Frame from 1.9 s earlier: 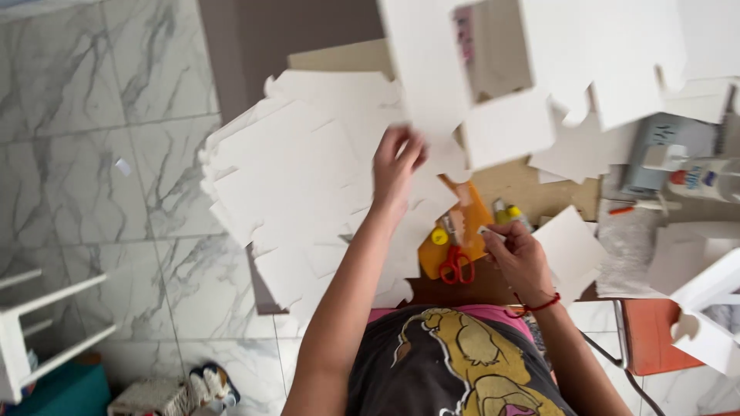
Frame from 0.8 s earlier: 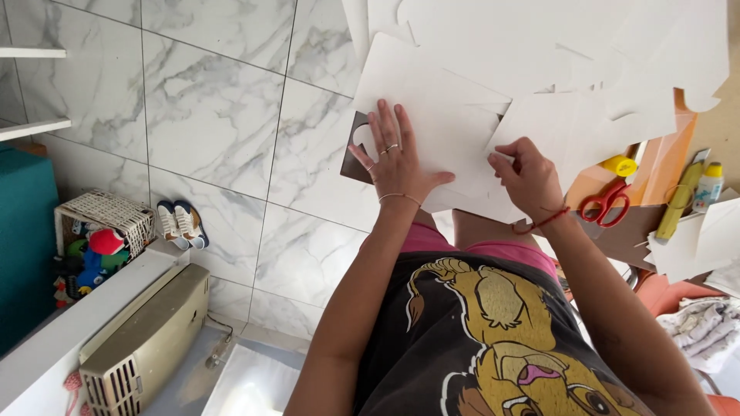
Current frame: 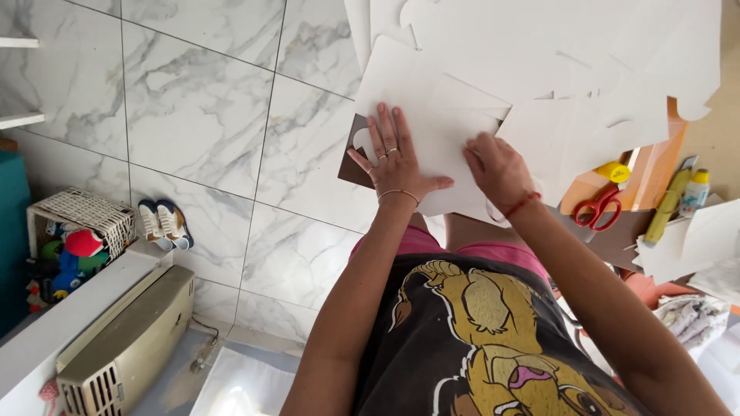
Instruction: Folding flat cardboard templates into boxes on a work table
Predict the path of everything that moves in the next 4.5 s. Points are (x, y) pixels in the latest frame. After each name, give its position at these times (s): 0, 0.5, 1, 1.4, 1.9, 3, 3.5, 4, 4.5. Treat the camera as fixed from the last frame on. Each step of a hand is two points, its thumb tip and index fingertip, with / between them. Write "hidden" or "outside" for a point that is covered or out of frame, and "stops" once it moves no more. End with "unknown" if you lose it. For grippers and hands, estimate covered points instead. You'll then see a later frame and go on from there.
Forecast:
small white eraser: (471, 146) (460, 75) (442, 68) (440, 71) hidden (478, 93) hidden hidden hidden
right hand: (464, 153)/(471, 148) (460, 77)/(465, 80) (443, 73)/(451, 79) (439, 77)/(450, 82) (417, 129)/(420, 128) (473, 95)/(484, 94) (489, 110)/(501, 102) (505, 109)/(516, 107) (492, 108)/(501, 101)

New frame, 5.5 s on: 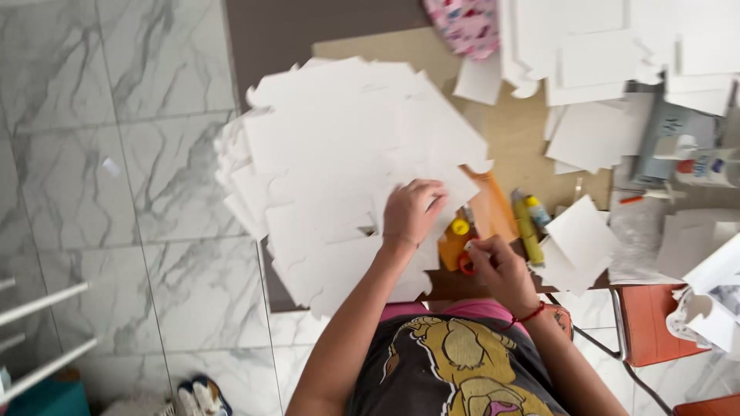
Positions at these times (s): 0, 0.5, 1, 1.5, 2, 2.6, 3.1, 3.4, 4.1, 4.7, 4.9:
small white eraser: (472, 245) (539, 237) (520, 233) (446, 233) (391, 233) (384, 227) (379, 234) (376, 239) (324, 229) (326, 213) (341, 213)
white cardboard box template: (630, 29) (652, 13) (647, 16) (362, 159) (357, 187) stops
left hand: (451, 198)/(446, 195) (524, 64)/(507, 67) (508, 45)/(503, 49) (352, 273)/(351, 275) (375, 279)/(328, 236) (379, 276)/(326, 236) (378, 279)/(324, 238) (363, 271)/(302, 246) (355, 276)/(298, 242) stops
right hand: (467, 254)/(470, 247) (536, 241)/(537, 235) (520, 238)/(518, 235) (443, 241)/(445, 230) (388, 239)/(392, 233) (383, 233)/(391, 232) (395, 238)/(396, 234) (373, 245)/(381, 244) (323, 231)/(334, 236) (325, 218)/(333, 216) (340, 222)/(349, 216)

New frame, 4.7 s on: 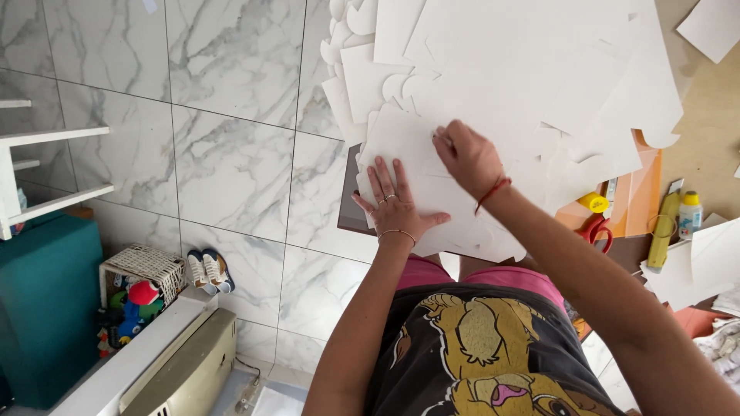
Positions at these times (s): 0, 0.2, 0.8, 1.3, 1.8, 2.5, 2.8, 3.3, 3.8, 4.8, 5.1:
small white eraser: (439, 136) (456, 142) (502, 171) (573, 220) (649, 230) (667, 219) (633, 221) (529, 214) (467, 225) (625, 223) (639, 220)
white cardboard box template: hidden hidden hidden outside outside outside (496, 77) (433, 147) stops
white cardboard box template: hidden hidden hidden hidden hidden (677, 66) (677, 66) (677, 66) (677, 66) (688, 60) (656, 57)
left hand: (447, 218)/(394, 160) (448, 219)/(395, 161) (449, 216)/(395, 160) (553, 172)/(546, 133) outside (593, 34)/(584, 6) (341, 140)/(338, 124) (377, 181)/(356, 145) (458, 249)/(414, 180) (573, 84)/(531, 71) (572, 76)/(536, 68)
right hand: (435, 142)/(447, 143) (451, 151)/(464, 148) (498, 174)/(510, 177) (563, 229)/(569, 223) (643, 233)/(644, 226) (663, 223)/(664, 218) (635, 221)/(633, 217) (524, 218)/(531, 203) (460, 229)/(467, 233) (622, 228)/(625, 226) (639, 225)/(642, 221)

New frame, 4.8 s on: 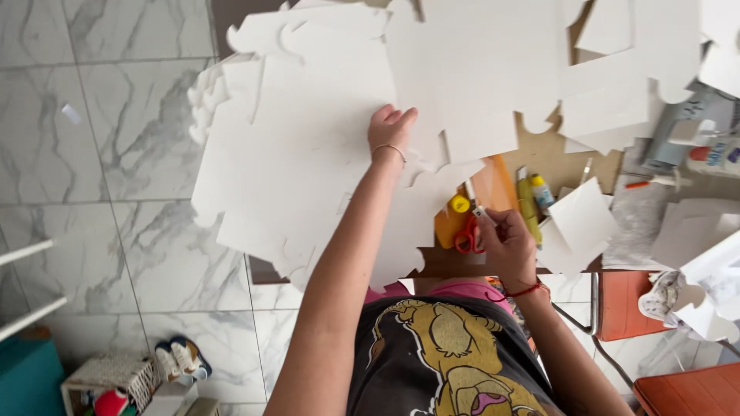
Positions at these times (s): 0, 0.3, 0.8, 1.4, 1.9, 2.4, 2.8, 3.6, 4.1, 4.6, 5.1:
small white eraser: (482, 214) (497, 208) (505, 203) (521, 209) (529, 194) (537, 193) (549, 188) hidden hidden hidden (419, 222)
white cardboard box template: (314, 191) (314, 191) (314, 191) (314, 191) (314, 191) (314, 191) (314, 191) (314, 191) (314, 191) (314, 191) (290, 197)
white cardboard box template: (538, 64) (512, 67) (507, 58) (451, 50) (370, 158) (373, 150) (381, 147) (408, 141) (440, 126) (416, 137) (404, 131)
left hand: (417, 110)/(389, 106) (413, 104)/(390, 103) (414, 99)/(393, 99) (361, 93)/(351, 95) (274, 188)/(270, 187) (277, 184)/(266, 176) (281, 186)/(264, 176) (385, 191)/(380, 170) (377, 203)/(357, 189) (353, 213)/(343, 199) (224, 261)/(168, 285)
right hand: (480, 219)/(485, 216) (497, 212)/(501, 208) (506, 208)/(509, 205) (518, 212)/(520, 205) (527, 200)/(521, 192) (535, 197)/(530, 192) (540, 189)/(554, 181) (707, 33)/(684, 62) (414, 225)/(422, 256) (432, 231)/(433, 248) (416, 229)/(417, 216)

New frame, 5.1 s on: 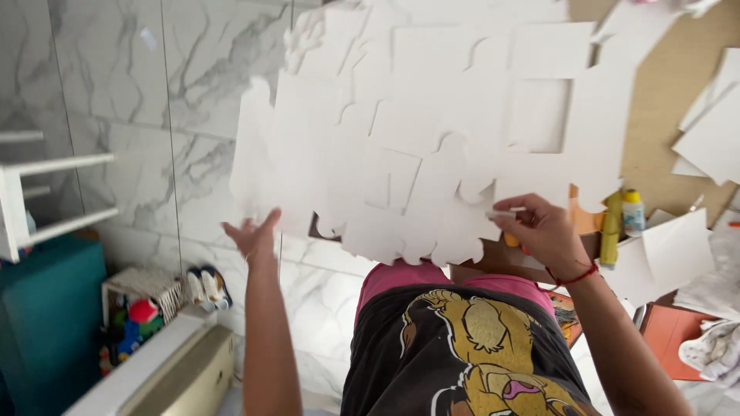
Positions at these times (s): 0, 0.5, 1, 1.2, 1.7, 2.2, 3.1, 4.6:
small white eraser: (499, 215) (408, 169) (402, 176) (375, 164) (382, 171) (405, 179) hidden (451, 185)
white cardboard box template: (353, 162) (337, 166) stops
left hand: (281, 211)/(226, 223) (416, 199)/(361, 136) (411, 200)/(354, 138) (411, 201)/(354, 138) (412, 202)/(352, 140) (419, 199)/(350, 143) (346, 236)/(318, 212) (402, 281)/(414, 257)
right hand: (495, 221)/(498, 208) (411, 172)/(417, 170) (407, 178)/(411, 178) (382, 167)/(385, 167) (389, 172)/(393, 171) (411, 181)/(425, 185) (484, 185)/(483, 174) (439, 166)/(438, 167)

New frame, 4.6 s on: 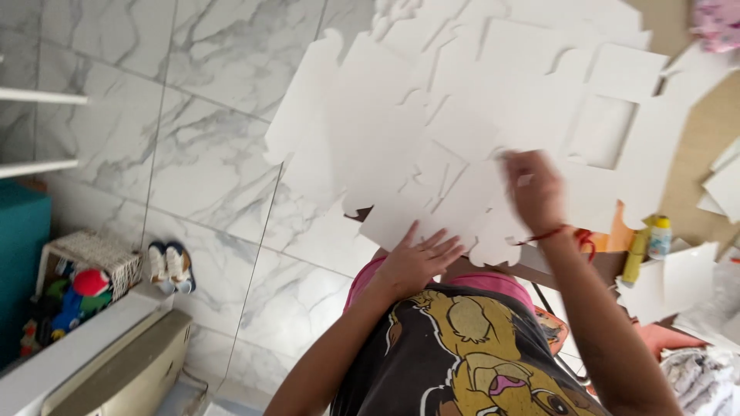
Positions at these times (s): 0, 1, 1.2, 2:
small white eraser: (524, 179) (701, 198) stops
white cardboard box template: (393, 144) (406, 123) (450, 141) (459, 152)
white cardboard box template: (555, 121) (567, 165) (501, 174) (511, 141)
left hand: (447, 270)/(465, 247) (340, 173)/(353, 167) (383, 163)/(366, 164) (377, 181)/(359, 193)
right hand: (511, 160)/(510, 161) (615, 189)/(619, 175) (618, 195)/(601, 184) (613, 162)/(627, 164)

